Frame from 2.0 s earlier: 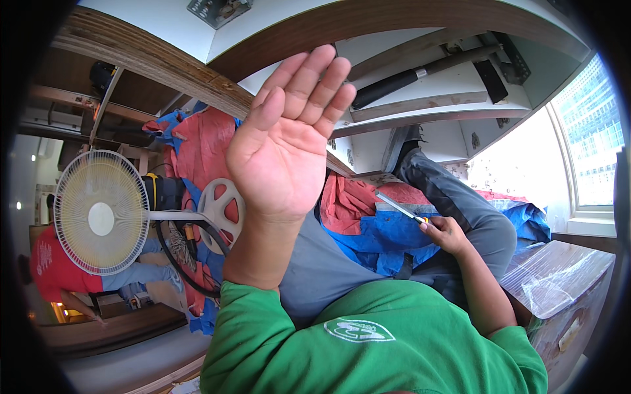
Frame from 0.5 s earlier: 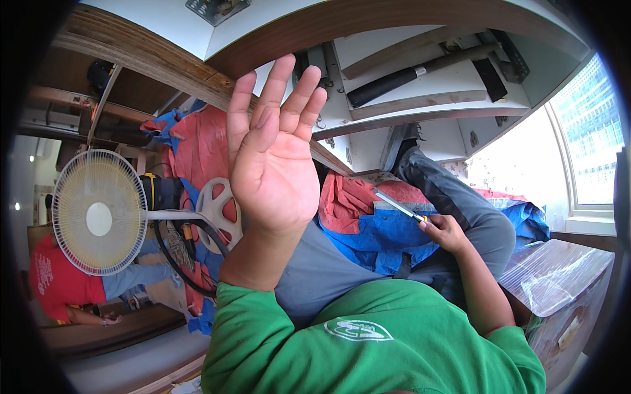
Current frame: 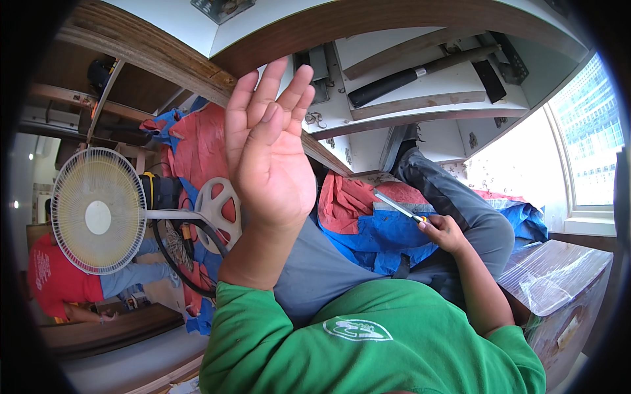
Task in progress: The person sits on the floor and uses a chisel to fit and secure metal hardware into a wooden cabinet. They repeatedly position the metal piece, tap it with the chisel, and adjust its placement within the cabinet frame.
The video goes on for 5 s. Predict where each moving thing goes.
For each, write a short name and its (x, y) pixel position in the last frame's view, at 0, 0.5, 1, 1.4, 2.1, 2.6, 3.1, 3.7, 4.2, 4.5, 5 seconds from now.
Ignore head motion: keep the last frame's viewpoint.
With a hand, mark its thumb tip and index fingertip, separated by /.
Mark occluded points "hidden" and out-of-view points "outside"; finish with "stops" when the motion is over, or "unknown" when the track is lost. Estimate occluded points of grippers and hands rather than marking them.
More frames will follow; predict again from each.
chisel with orange and black handle: (413, 216) (443, 161) (405, 100) (397, 90) (402, 84) (407, 86) (395, 80) (404, 89) (394, 87) (403, 88) (385, 80)
left hand: (263, 111)/(259, 65) (301, 85)/(321, 87) (317, 87)/(334, 59) (318, 76)/(338, 55) (323, 70)/(345, 56) (326, 69)/(346, 57) (318, 68)/(340, 54) (325, 72)/(349, 61) (317, 71)/(339, 60) (324, 72)/(340, 61) (303, 69)/(326, 58)
right hand: (421, 225)/(430, 236) (449, 192)/(447, 183) (422, 133)/(431, 109) (413, 124)/(422, 91) (421, 118)/(429, 88) (422, 116)/(431, 86) (419, 110)/(430, 83) (420, 116)/(429, 92) (414, 115)/(424, 93) (414, 112)/(425, 93) (415, 107)/(425, 85)

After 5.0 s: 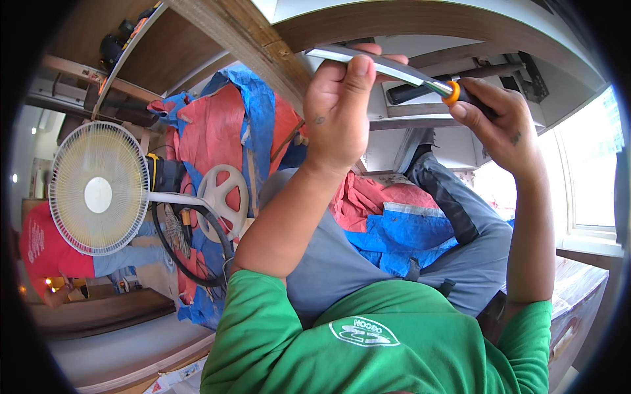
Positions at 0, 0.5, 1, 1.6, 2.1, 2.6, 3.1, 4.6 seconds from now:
chisel with orange and black handle: (427, 82) (427, 89) (437, 83) (420, 83) (429, 86) (410, 84) (493, 119) (507, 138)
left hand: (362, 56)/(380, 51) (363, 61)/(383, 54) (369, 58)/(388, 52) (354, 58)/(376, 51) (358, 59)/(378, 57) (342, 60)/(365, 54) (321, 58)/(293, 54) (278, 107)/(313, 51)
right hand: (455, 112)/(461, 92) (449, 119)/(457, 96) (454, 109)/(461, 87) (448, 113)/(455, 93) (448, 107)/(452, 90) (442, 112)/(449, 94) (508, 158)/(492, 140) (511, 175)/(494, 156)

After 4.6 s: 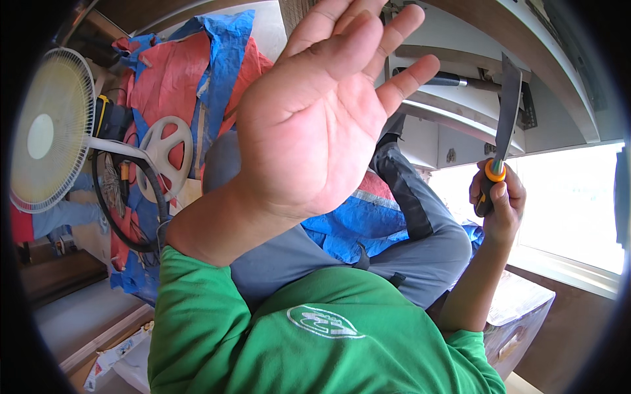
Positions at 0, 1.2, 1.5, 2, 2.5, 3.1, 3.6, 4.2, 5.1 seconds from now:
chisel with orange and black handle: (501, 151) (469, 83) (457, 75) (452, 76) (460, 87) (376, 201) (358, 203) (355, 205) (364, 201)
left hand: (331, 17)/outside (405, 79)/(416, 49) (406, 82)/(419, 58) (403, 74)/(417, 57) (399, 73)/(408, 54) outside (349, 41)/outside (338, 9)/outside (315, 15)/outside
right hand: (501, 186)/(479, 163) (477, 122)/(479, 106) (469, 111)/(474, 95) (463, 111)/(467, 98) (469, 121)/(468, 108) (386, 214)/(375, 219) (367, 214)/(366, 221) (365, 218)/(368, 220) (362, 221)/(370, 220)

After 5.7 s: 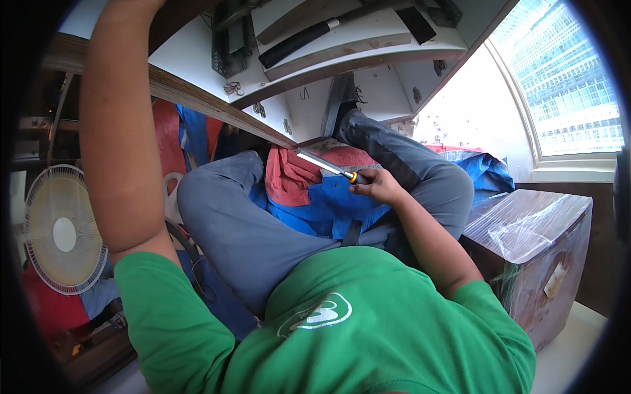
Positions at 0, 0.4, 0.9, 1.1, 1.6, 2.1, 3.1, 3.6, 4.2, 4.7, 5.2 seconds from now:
small dark piece of sandpaper: (268, 32) (279, 83) (291, 130) (295, 134) (304, 141) (309, 140) (312, 148) stops

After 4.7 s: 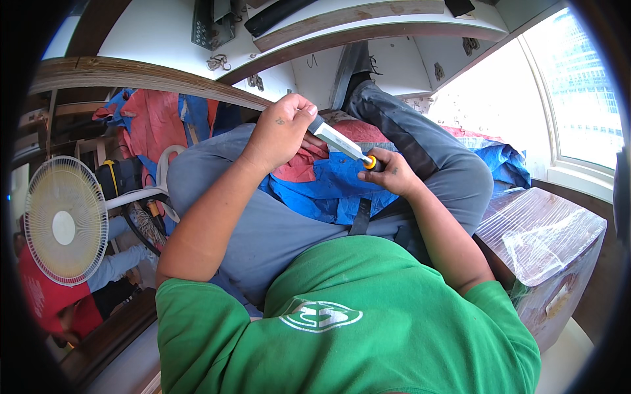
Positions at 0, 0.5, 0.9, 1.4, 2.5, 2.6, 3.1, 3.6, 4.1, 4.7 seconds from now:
chisel with orange and black handle: (360, 156) (359, 155) (358, 154) (358, 154) (361, 156) (362, 156) (389, 132) hidden hidden hidden
small dark piece of sandpaper: (314, 123) (314, 124) (312, 124) (313, 122) (323, 131) (326, 133) (327, 119) (330, 103) (317, 115) (318, 118)
left hand: (313, 106)/(315, 115) (311, 107)/(309, 114) (311, 108)/(309, 114) (311, 109)/(309, 115) (327, 123)/(322, 134) (329, 123)/(324, 135) (311, 93)/(309, 107) (329, 115)/(330, 103) (322, 128)/(319, 115) (319, 131)/(317, 115)
right hand: (360, 178)/(368, 167) (360, 178)/(368, 167) (360, 178)/(368, 166) (360, 176)/(369, 166) (361, 176)/(370, 167) (361, 177)/(371, 168) (372, 161)/(376, 143) unknown

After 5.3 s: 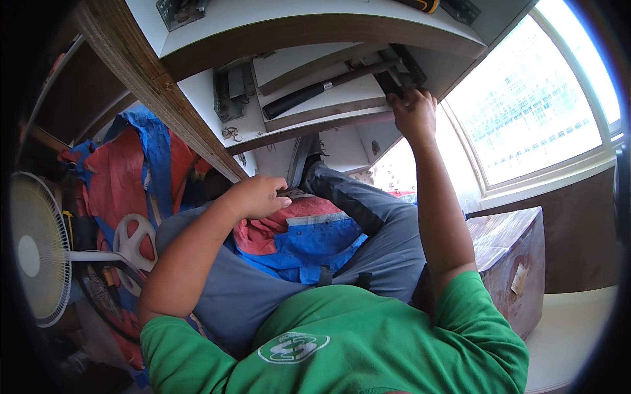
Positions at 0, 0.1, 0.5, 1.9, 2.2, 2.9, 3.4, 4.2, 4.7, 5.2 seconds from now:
black rectangular sanding block: (390, 87) (397, 85) (362, 112) (281, 135) (274, 142) (250, 80) (241, 83) (210, 91) (199, 81) (190, 89)
left hand: (288, 203)/(281, 191) (289, 203)/(284, 191) (310, 170)/(321, 172) (251, 130)/(263, 141) (241, 128)/(254, 137) (238, 130)/(248, 133) (246, 133)/(253, 127) (261, 152)/(263, 133) (267, 159)/(267, 150) (265, 167)/(267, 156)
right hand: (394, 98)/(404, 92) (404, 95)/(412, 92) (384, 128)/(384, 119) (275, 162)/(279, 126) (270, 150)/(262, 126) (240, 97)/(252, 68) (235, 91)/(245, 65) (200, 106)/(200, 88) (172, 80)/(166, 90) (204, 62)/(185, 75)

